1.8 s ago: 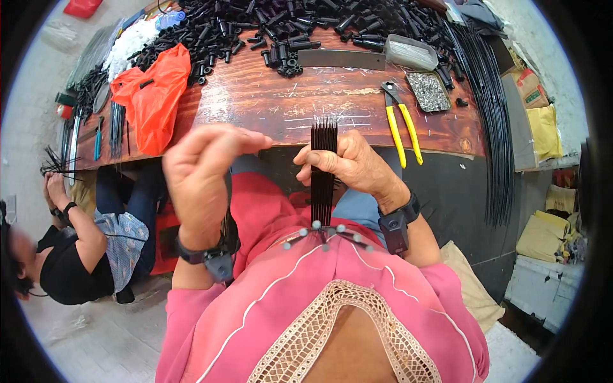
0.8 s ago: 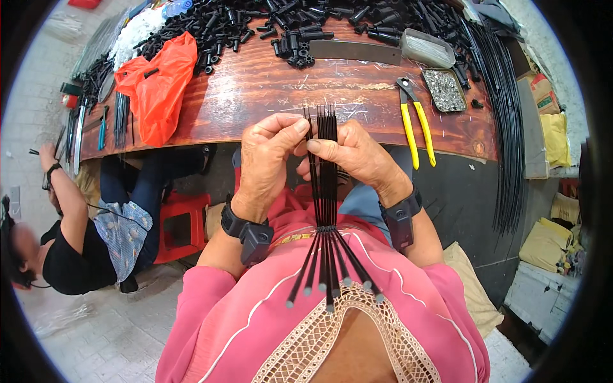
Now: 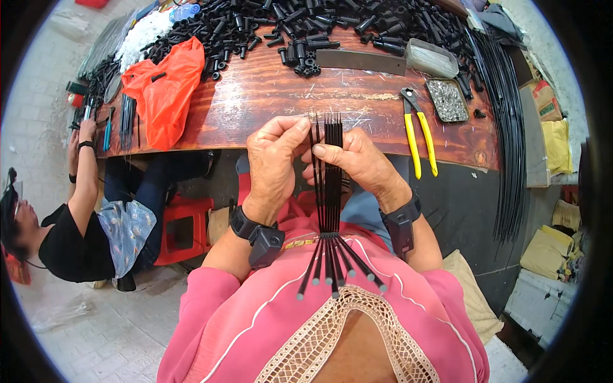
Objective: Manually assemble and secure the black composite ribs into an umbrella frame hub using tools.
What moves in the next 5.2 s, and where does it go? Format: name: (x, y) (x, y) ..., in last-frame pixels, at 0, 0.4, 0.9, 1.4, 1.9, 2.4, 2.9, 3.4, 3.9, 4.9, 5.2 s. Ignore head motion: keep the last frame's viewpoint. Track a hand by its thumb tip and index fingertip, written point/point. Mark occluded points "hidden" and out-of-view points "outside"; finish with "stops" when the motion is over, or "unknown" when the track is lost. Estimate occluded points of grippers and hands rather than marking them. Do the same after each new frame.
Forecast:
long black plastic runner sleeve: hidden hidden hidden hidden hidden (254, 75) (271, 33) (236, 82) (271, 125) stops
left hand: (302, 121)/(306, 123) (299, 119)/(303, 123) (283, 118)/(291, 116) (285, 16)/(282, 14) (277, 18)/(277, 12) (271, 69)/(261, 70) (281, 37)/(273, 37) (264, 84)/(258, 81) (290, 112)/(296, 99) (290, 114)/(292, 94) (291, 118)/(295, 97)
right hand: (315, 148)/(307, 156) (316, 146)/(307, 155) (322, 146)/(313, 159) (325, 147)/(317, 160) (327, 146)/(318, 160) (327, 152)/(318, 165) (326, 151)/(316, 164) (323, 155)/(314, 168) (313, 154)/(305, 167) stops

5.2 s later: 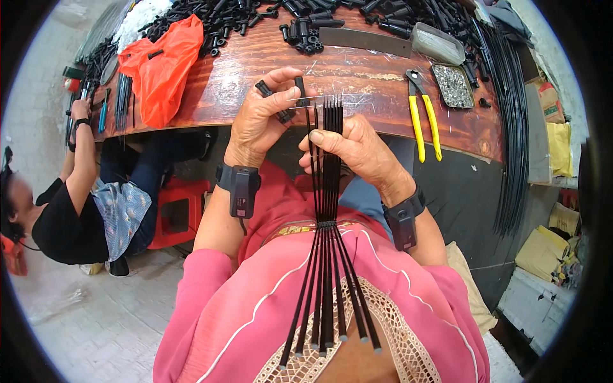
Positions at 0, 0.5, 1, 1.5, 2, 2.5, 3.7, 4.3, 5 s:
small black plastic hub: (301, 92) (306, 91) (306, 91) (303, 89) (311, 86) (314, 92) (308, 94) (297, 97) (303, 94)
long black plastic runner sleeve: (274, 101) (275, 104) (270, 115) (273, 112) (275, 111) (279, 114) (272, 113) (263, 118) (266, 115)
left hand: (292, 94)/(297, 73) (294, 95)/(299, 71) (292, 109)/(300, 77) (301, 94)/(299, 87) (306, 91)/(304, 83) (302, 93)/(308, 89) (292, 96)/(304, 89) (280, 98)/(284, 76) (287, 97)/(289, 75)
right hand: (313, 133)/(304, 146) (314, 131)/(304, 145) (312, 126)/(303, 139) (313, 130)/(311, 143) (319, 121)/(321, 132) (320, 120)/(320, 135) (314, 124)/(317, 135) (307, 123)/(313, 136) (310, 127)/(306, 94)

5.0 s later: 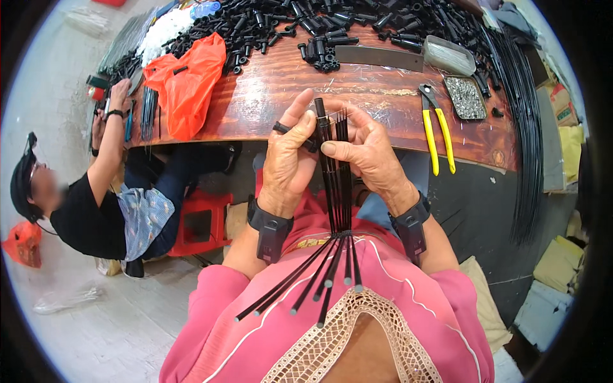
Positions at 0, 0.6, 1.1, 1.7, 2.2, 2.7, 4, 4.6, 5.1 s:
small black plastic hub: (321, 112) (332, 103) (323, 122) (327, 119) (334, 109) (331, 115) (334, 116) hidden hidden
long black plastic runner sleeve: (286, 131) (295, 124) (297, 139) (267, 86) (323, 67) (322, 80) (327, 89) (330, 101) (332, 102)
left hand: (306, 115)/(308, 94) (320, 122)/(321, 92) (303, 135)/(313, 114) (275, 82)/(279, 66) (326, 59)/(334, 59) (328, 71)/(335, 72) (326, 94)/(339, 68) (328, 127)/(344, 79) (329, 129)/(341, 82)
right hand: (327, 143)/(324, 112) (335, 136)/(325, 115) (328, 145)/(317, 130) (331, 145)/(328, 135) (336, 138)/(331, 128) (334, 140)/(330, 130) (336, 137)/(333, 127) (337, 138)/(332, 127) (340, 140)/(335, 131)

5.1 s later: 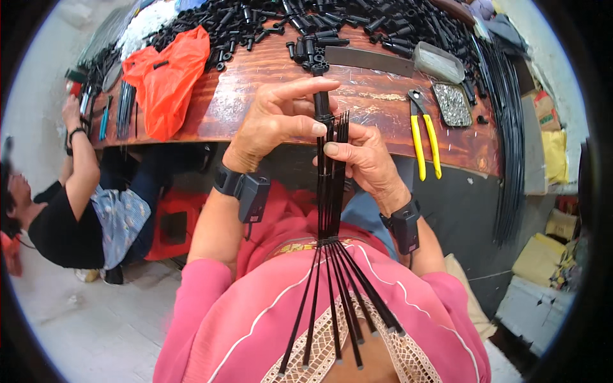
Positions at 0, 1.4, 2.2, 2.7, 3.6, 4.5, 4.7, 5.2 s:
bundle of black umbrella ribs: (329, 214) (337, 196) (298, 182) (296, 196) (302, 174) (284, 177) (278, 187) (279, 188)
long black plastic runner sleeve: (322, 105) (322, 92) (271, 81) (267, 100) (282, 81) (262, 86) (245, 98) (246, 97)
left hand: (318, 134)/(332, 85) (333, 263)/(346, 205) (286, 109)/(278, 99) (278, 120)/(271, 108) (287, 99)/(283, 95) (266, 114)/(257, 99) (249, 123)/(245, 109) (247, 122)/(248, 112)
right hand: (328, 146)/(322, 135) (325, 139)/(321, 133) (279, 139)/(272, 112) (276, 149)/(271, 118) (286, 128)/(281, 101) (279, 137)/(287, 147) (268, 146)/(276, 154) (272, 142)/(281, 157)

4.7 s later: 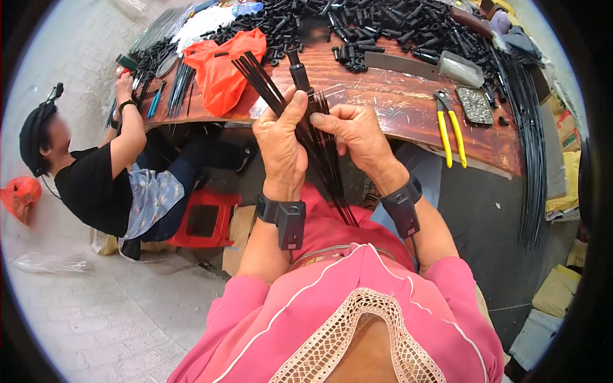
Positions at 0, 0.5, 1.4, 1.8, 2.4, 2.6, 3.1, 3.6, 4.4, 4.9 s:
bundle of black umbrella ribs: (319, 158) (320, 158) (328, 154) (328, 154) (330, 154) (330, 154) (329, 156) (333, 150) (339, 151) (335, 148)
long black plastic runner sleeve: (300, 77) (301, 76) (313, 72) (311, 73) (311, 73) (310, 74) (308, 76) (315, 70) (325, 70) (314, 65)
left hand: (302, 96)/(298, 88) (300, 94)/(300, 90) (308, 88)/(313, 88) (306, 90)/(313, 90) (303, 90)/(309, 88) (302, 90)/(309, 88) (302, 91)/(308, 89) (316, 78)/(319, 82) (331, 85)/(331, 88) (311, 80)/(318, 85)
right hand: (315, 117)/(320, 129) (319, 114)/(325, 133) (328, 110)/(333, 127) (327, 111)/(331, 131) (325, 110)/(327, 117) (325, 108)/(326, 115) (326, 108)/(324, 117) (328, 103)/(324, 111) (336, 103)/(336, 119) (328, 108)/(333, 120)

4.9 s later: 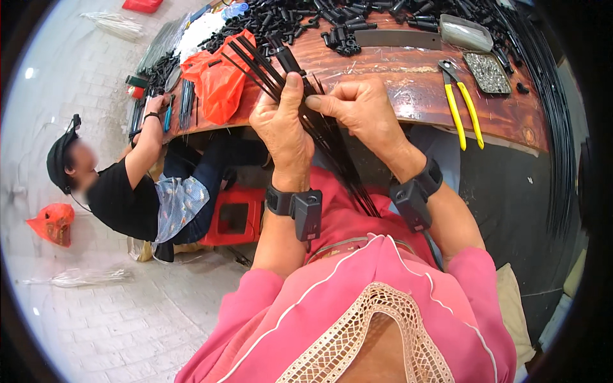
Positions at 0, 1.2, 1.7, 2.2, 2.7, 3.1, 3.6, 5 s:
bundle of black umbrella ribs: (327, 144) (310, 153) (309, 149) (314, 143) (318, 142) (317, 141) (319, 140) (314, 161)
long black plastic runner sleeve: (287, 61) (265, 77) (274, 75) (278, 71) (283, 72) (284, 73) (283, 75) (285, 100)
left hand: (287, 78)/(298, 81) (262, 92)/(280, 86) (262, 88)/(291, 81) (265, 85)/(292, 79) (266, 85)/(298, 79) (265, 86)/(297, 79) (264, 87)/(301, 80) (272, 117)/(309, 97)
right hand: (312, 102)/(322, 113) (287, 115)/(304, 128) (294, 112)/(310, 122) (298, 111)/(308, 119) (299, 112)/(313, 116) (300, 111)/(317, 119) (303, 104)/(320, 111) (316, 131)/(320, 121)

